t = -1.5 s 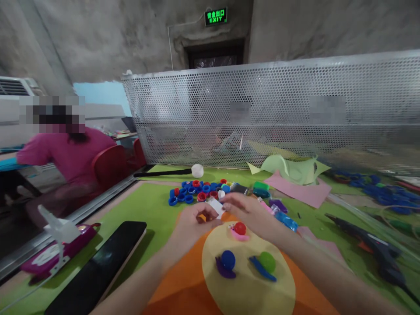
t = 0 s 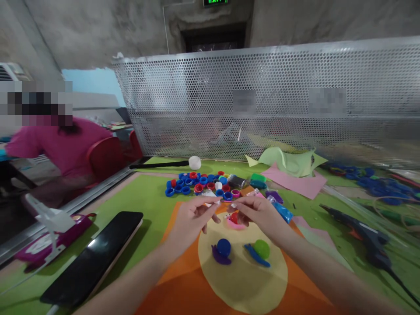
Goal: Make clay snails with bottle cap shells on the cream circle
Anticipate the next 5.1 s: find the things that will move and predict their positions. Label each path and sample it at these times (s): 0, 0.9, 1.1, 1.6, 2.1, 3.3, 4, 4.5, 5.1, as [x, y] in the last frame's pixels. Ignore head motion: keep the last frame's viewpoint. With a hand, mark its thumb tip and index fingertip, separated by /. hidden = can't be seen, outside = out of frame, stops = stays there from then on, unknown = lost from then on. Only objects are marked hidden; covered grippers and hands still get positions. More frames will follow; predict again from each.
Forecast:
tiny white clay ball: hidden hidden hidden hidden [225, 216] [216, 222] hidden hidden [238, 239]
tiny white clay ball: hidden hidden hidden hidden [231, 216] [230, 220] hidden hidden [264, 223]
left hand: [218, 206]/[222, 203] [221, 210]/[220, 216] [225, 217]/[219, 220] [221, 211]/[224, 219] [222, 217]/[220, 222] [220, 224]/[216, 227] [222, 221]/[222, 226] [239, 234]/[244, 237] [239, 239]/[242, 242]
right hand: [233, 204]/[231, 211] [231, 212]/[234, 212] [231, 213]/[234, 213] [230, 211]/[234, 216] [229, 213]/[240, 214] [232, 218]/[236, 222] [244, 215]/[241, 223] [273, 229]/[273, 238] [263, 224]/[257, 225]

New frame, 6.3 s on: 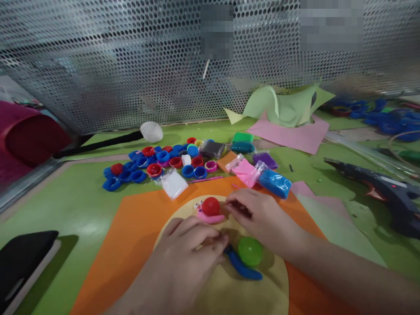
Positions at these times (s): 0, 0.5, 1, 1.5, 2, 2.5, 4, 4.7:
tiny white clay ball: hidden hidden hidden hidden [229, 200] [228, 214] hidden hidden
left hand: [216, 249]/[227, 242] [215, 283]/[225, 228] [223, 291]/[221, 237] [225, 291]/[221, 227] [213, 245]/[218, 209] [220, 230]/[223, 230] [212, 258]/[241, 234] [214, 260]/[241, 232]
right hand: [230, 206]/[227, 210] [230, 206]/[227, 209] [231, 206]/[227, 209] [230, 205]/[227, 208] [236, 206]/[220, 184] [229, 212]/[217, 175] [240, 195]/[231, 192] [241, 195]/[231, 191]

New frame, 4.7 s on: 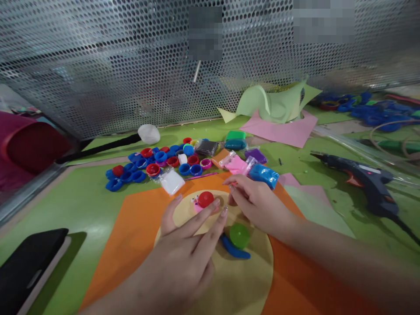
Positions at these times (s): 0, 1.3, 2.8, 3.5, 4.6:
left hand: [208, 244]/[230, 219] [207, 243]/[230, 214] [205, 253]/[229, 214] [201, 266]/[221, 219] [207, 270]/[219, 219]
right hand: [232, 189]/[224, 185] [233, 211]/[210, 199] [227, 203]/[214, 194] [239, 222]/[209, 209] [234, 226]/[208, 207]

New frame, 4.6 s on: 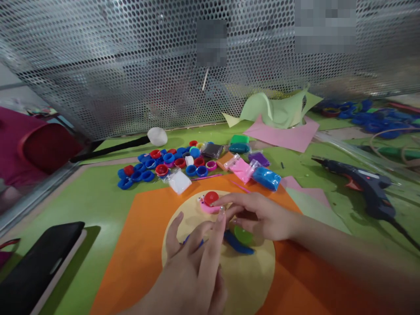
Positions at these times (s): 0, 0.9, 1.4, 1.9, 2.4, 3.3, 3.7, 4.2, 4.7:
left hand: [214, 262]/[226, 214] [211, 263]/[221, 219] [162, 199]/[170, 178] [164, 203]/[177, 186] [173, 205]/[174, 187] [170, 211]/[165, 202] [163, 211]/[163, 200] [161, 205]/[166, 194] [159, 201]/[171, 189]
right hand: [238, 223]/[214, 205] [248, 223]/[217, 216] [237, 219]/[217, 210] [230, 223]/[218, 214] [225, 231]/[214, 212] [227, 215]/[215, 210] [232, 206]/[221, 204] [252, 182]/[246, 168] [247, 178]/[242, 163]

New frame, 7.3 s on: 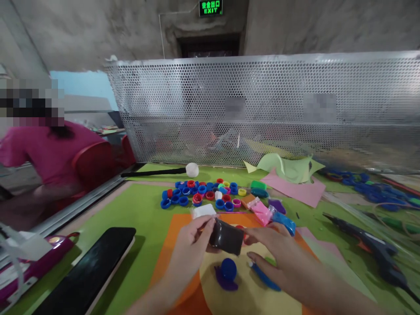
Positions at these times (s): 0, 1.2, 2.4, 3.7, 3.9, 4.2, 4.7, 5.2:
black clay packet: [227, 237] [247, 244] [244, 245] [250, 266] [251, 268] [250, 270] [265, 254] [263, 244]
left hand: [217, 219]/[220, 219] [228, 250]/[222, 263] [223, 251]/[221, 255] [225, 254]/[237, 268] [225, 256]/[234, 276] [226, 257]/[237, 274] [222, 243]/[230, 244] [223, 247]/[228, 229]
right hand: [253, 255]/[242, 231] [252, 262]/[263, 249] [259, 263]/[264, 281] [252, 278]/[245, 248] [253, 279]/[244, 249] [251, 277]/[243, 252] [258, 262]/[258, 232] [260, 256]/[257, 227]

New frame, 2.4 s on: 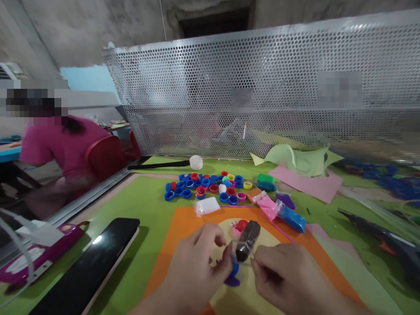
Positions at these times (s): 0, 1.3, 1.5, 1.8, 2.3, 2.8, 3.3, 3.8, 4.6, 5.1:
black clay packet: [247, 242] [251, 268] [252, 270] [251, 272] [269, 257] [267, 245] [266, 242] [265, 239] [265, 217] [263, 216]
left hand: [224, 247]/[221, 252] [224, 252]/[237, 268] [225, 254]/[234, 276] [225, 256]/[236, 274] [220, 241]/[229, 243] [220, 248]/[226, 228] [217, 259]/[228, 241] [223, 275]/[233, 246] [242, 286]/[245, 274] [247, 257]/[249, 263]
right hand: [263, 262]/[267, 281] [252, 283]/[246, 248] [253, 285]/[244, 249] [251, 282]/[244, 251] [261, 265]/[261, 232] [263, 257]/[261, 226] [261, 252]/[258, 221] [259, 245]/[257, 221] [260, 224]/[258, 209] [259, 223]/[258, 209]

